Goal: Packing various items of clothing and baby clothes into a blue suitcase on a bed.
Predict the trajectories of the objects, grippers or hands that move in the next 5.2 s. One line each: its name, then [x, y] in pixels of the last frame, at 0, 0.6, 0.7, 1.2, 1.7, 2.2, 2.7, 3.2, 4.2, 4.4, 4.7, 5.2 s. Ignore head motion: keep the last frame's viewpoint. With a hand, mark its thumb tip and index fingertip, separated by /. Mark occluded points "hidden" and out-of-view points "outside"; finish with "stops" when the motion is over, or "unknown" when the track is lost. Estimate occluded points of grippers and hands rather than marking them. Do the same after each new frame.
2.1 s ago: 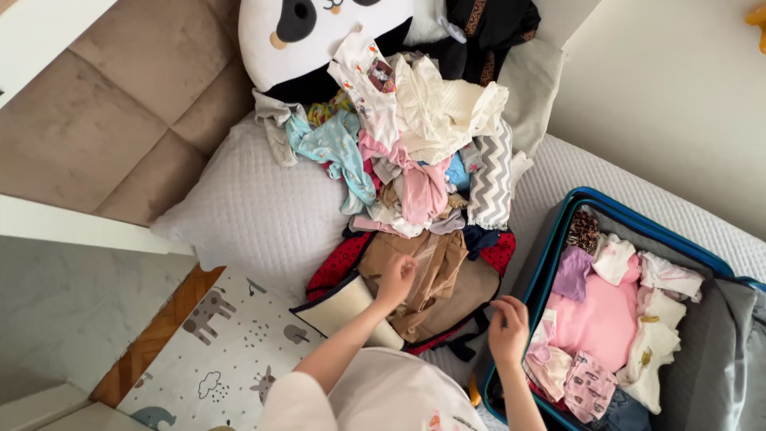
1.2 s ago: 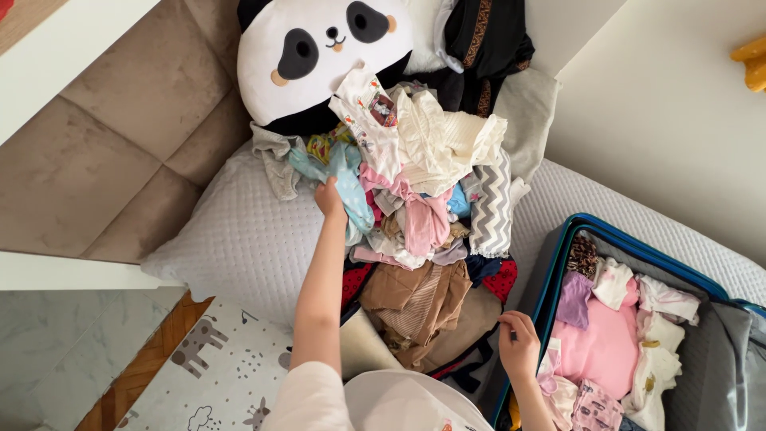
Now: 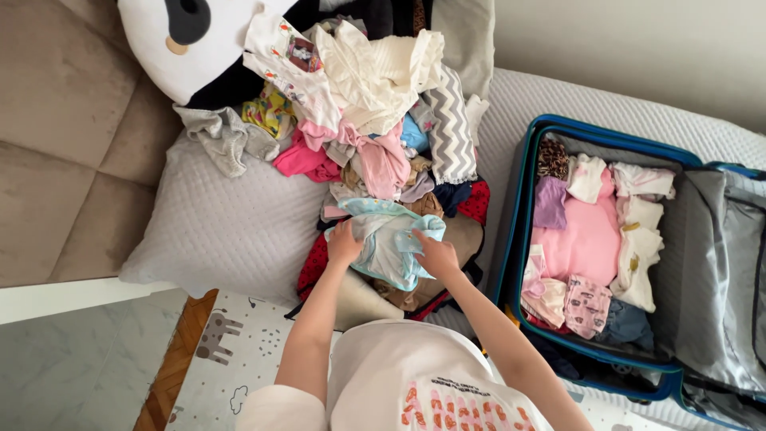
light blue baby garment: [389, 243] [392, 250] [394, 249] [404, 249] [398, 260] [401, 243] [459, 187] [479, 223] [476, 210] [469, 204] [470, 209] [491, 248]
left hand: [362, 238]/[349, 219] [369, 240]/[360, 233] [368, 236]/[360, 235] [373, 257]/[369, 252] [376, 239]/[373, 221] [388, 208]/[381, 199] [437, 166]/[434, 154] [476, 149]/[465, 144] [477, 146]/[472, 147] [477, 145]/[472, 146] [469, 137]/[464, 138] [505, 170]/[499, 167]
right hand: [418, 256]/[417, 232] [418, 262]/[417, 244] [422, 258]/[419, 247] [472, 212]/[471, 206] [424, 234]/[421, 225] [439, 215]/[439, 203] [529, 167]/[528, 157] [539, 179]/[530, 150] [552, 153]/[570, 138] [551, 147]/[548, 130] [537, 164]/[541, 147] [515, 160]/[523, 152]

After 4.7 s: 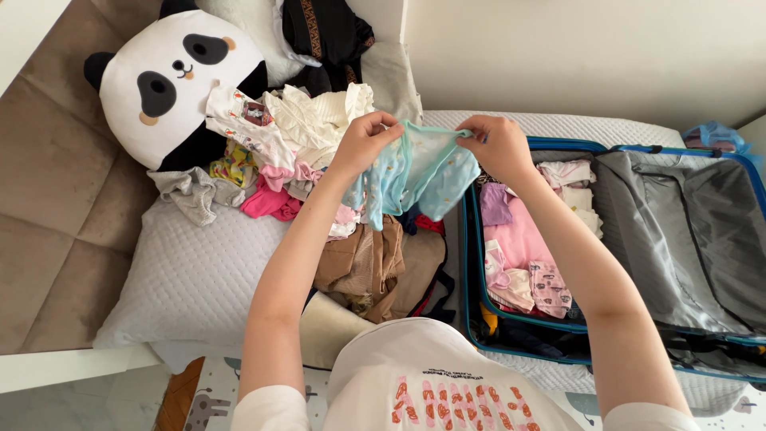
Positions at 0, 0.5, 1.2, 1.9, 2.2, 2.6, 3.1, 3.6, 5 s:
light blue baby garment: [409, 171] [432, 198] [444, 220] [504, 308] [534, 301] [520, 288] [521, 291] [536, 303] [517, 291]
white and pink printed baby garment: [249, 127] [249, 127] [249, 127] [249, 127] [249, 127] [249, 127] [249, 127] [249, 127] [325, 208]
left hand: [402, 128]/[400, 132] [436, 148]/[433, 150] [442, 203]/[449, 184] [470, 274]/[478, 265] [481, 299]/[475, 292] [454, 317]/[449, 311] [446, 313]/[443, 308] [426, 311]/[425, 307] [367, 236]/[367, 236]
right hand: [461, 142]/[460, 131] [441, 139]/[447, 134] [464, 187]/[466, 163] [515, 334]/[500, 310] [553, 314]/[536, 290] [532, 288]/[530, 261] [528, 312]/[530, 290] [541, 310]/[547, 299] [405, 229]/[388, 242]

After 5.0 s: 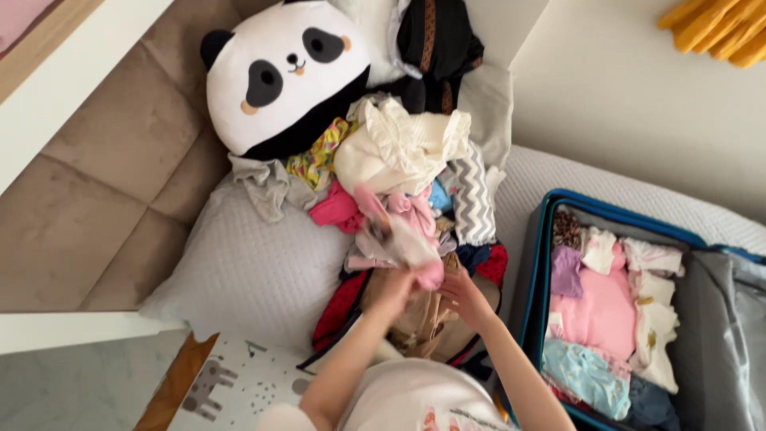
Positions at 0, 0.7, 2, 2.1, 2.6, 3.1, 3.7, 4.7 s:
white and pink printed baby garment: [401, 239] [487, 320] [627, 410] outside outside outside [758, 422] [755, 392]
left hand: [424, 267]/[423, 267] [440, 274]/[451, 235] [507, 247]/[518, 251] [532, 280]/[541, 284] [542, 359]/[571, 338] [608, 407]/[637, 397] [522, 365]/[520, 341] [462, 360]/[452, 359]
right hand: [463, 270]/[440, 276] [488, 299]/[471, 289] [577, 318]/[577, 305] [565, 315]/[573, 302] [554, 357]/[570, 353] outside/[579, 401] [643, 378]/[636, 374] [613, 406]/[615, 404]

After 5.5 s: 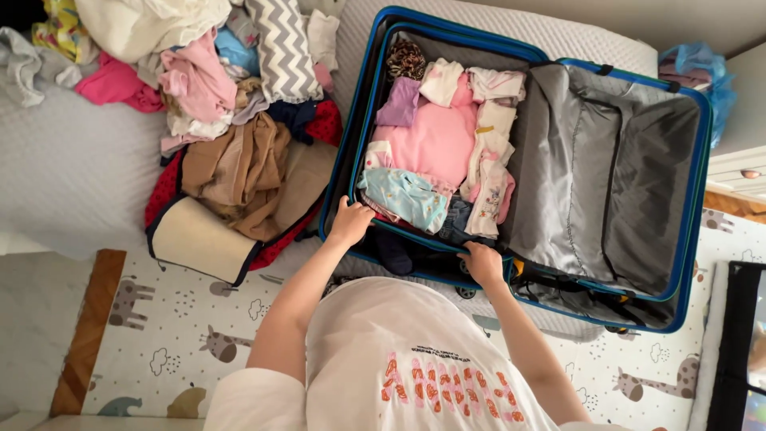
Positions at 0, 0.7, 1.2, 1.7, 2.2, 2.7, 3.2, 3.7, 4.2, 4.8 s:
small gray suitcase with blue trim: [517, 156] [508, 158] [510, 158] [517, 152] [512, 150] [505, 144] [499, 152] [517, 169] [523, 198] [551, 281]
navy blue cloth: [393, 253] [393, 253] [393, 253] [382, 209] [397, 217] [402, 221] [382, 163] [228, 140] [349, 174] [466, 180]
left hand: [372, 221]/[370, 219] [384, 210]/[385, 208] [345, 162]/[336, 157] [408, 242]/[386, 231] [389, 219]/[355, 208] [378, 220]/[354, 214] [363, 163]/[343, 143] [192, 194]/[172, 160] [213, 171]/[218, 142] [429, 199]/[410, 132]
right hand: [459, 253]/[465, 245] [404, 241]/[408, 221] [427, 209]/[441, 209] [471, 209]/[485, 205] [487, 212]/[492, 215] [488, 221]/[495, 222] [492, 225]/[498, 227] [416, 237]/[421, 233] [411, 242]/[417, 234] [484, 198]/[515, 168]

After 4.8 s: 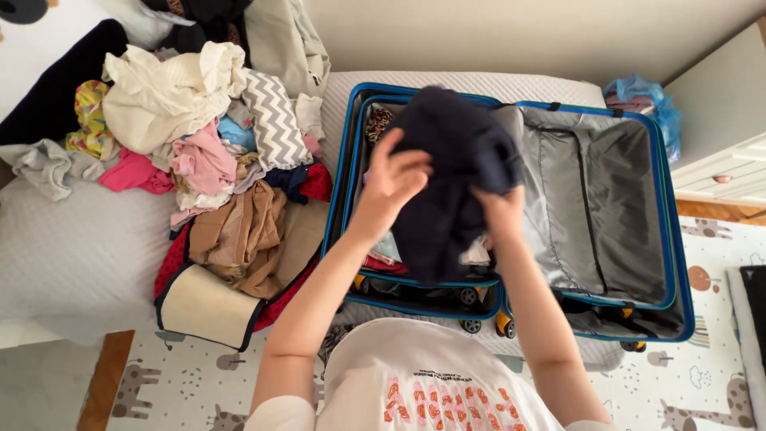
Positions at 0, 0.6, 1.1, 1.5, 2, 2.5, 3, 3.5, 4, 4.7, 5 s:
small gray suitcase with blue trim: [524, 204] [524, 204] [524, 204] [501, 177] [501, 176] [471, 158] [475, 154] [478, 161] [471, 161] [490, 162] [486, 168]
navy blue cloth: [452, 174] [445, 172] [376, 199] [238, 245] [231, 276] [303, 233] [364, 187] [381, 211] [361, 211] hidden hidden
left hand: [421, 179]/[397, 134] [379, 198]/[346, 173] [340, 228]/[341, 217] [231, 283]/[214, 271] [225, 309]/[208, 300] [298, 252]/[285, 240] [371, 228]/[363, 226] [382, 247]/[387, 252] [350, 259]/[355, 258] [396, 262]/[398, 243] [399, 254]/[398, 256]
right hand: [472, 187]/[493, 158] [489, 188]/[497, 161] [413, 254]/[386, 229] [376, 282]/[375, 253] [389, 259]/[392, 256] [462, 225]/[467, 219] [484, 223]/[491, 218] [489, 218]/[496, 215] [430, 232]/[433, 224] [415, 266]/[413, 265] [446, 298]/[446, 295]

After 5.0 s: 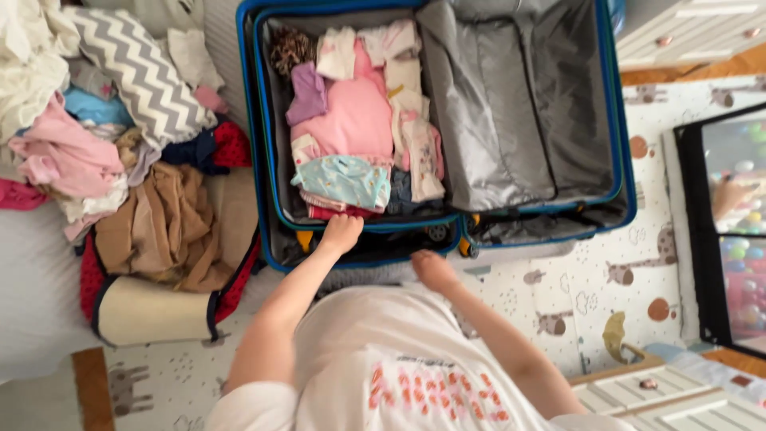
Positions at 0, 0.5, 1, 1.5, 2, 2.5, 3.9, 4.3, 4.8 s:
small white patterned garment: hidden hidden [399, 241] [406, 247] [438, 193] [402, 207] [369, 177] [359, 218] [382, 229]
left hand: [356, 225]/[354, 227] [392, 219]/[388, 221] [380, 219]/[382, 219] [375, 220]/[378, 219] [360, 239]/[366, 231] [395, 225]/[391, 185] [378, 208]/[383, 193] [359, 234]/[354, 231] [359, 243]/[355, 205]
right hand: [412, 264]/[412, 259] [402, 228]/[401, 215] [412, 243]/[406, 235] [434, 247]/[416, 237] [451, 204]/[447, 194] [414, 209]/[413, 212] [395, 168]/[386, 159] [375, 193]/[370, 192] [401, 217]/[400, 212]

